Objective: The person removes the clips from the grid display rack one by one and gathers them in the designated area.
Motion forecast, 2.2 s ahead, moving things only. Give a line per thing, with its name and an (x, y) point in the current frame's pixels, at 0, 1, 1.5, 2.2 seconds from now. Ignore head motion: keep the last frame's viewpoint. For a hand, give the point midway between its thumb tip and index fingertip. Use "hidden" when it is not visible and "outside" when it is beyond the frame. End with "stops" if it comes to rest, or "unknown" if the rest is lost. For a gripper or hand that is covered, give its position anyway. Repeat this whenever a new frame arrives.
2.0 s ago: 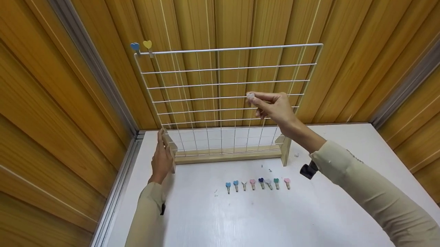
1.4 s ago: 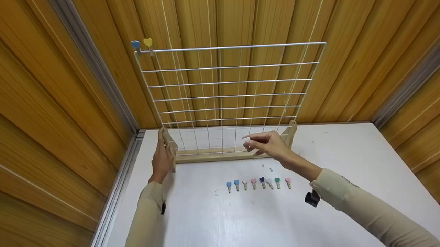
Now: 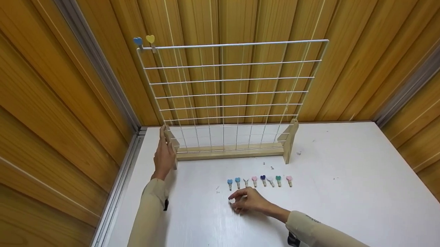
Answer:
right hand: (234, 206) (237, 197) (228, 152) (186, 67)

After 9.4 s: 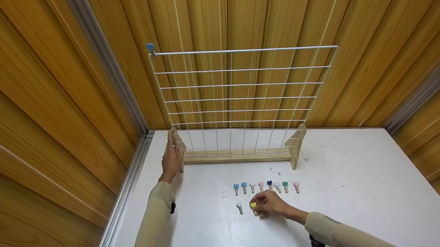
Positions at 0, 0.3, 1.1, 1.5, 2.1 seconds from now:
right hand: (256, 209) (255, 208) (242, 166) (221, 136) (187, 91)

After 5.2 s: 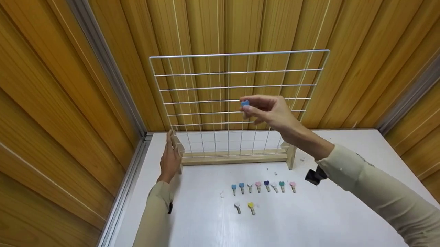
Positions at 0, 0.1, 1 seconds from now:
blue heart clip: (245, 105) (255, 113) (258, 183)
right hand: (246, 107) (256, 116) (258, 185)

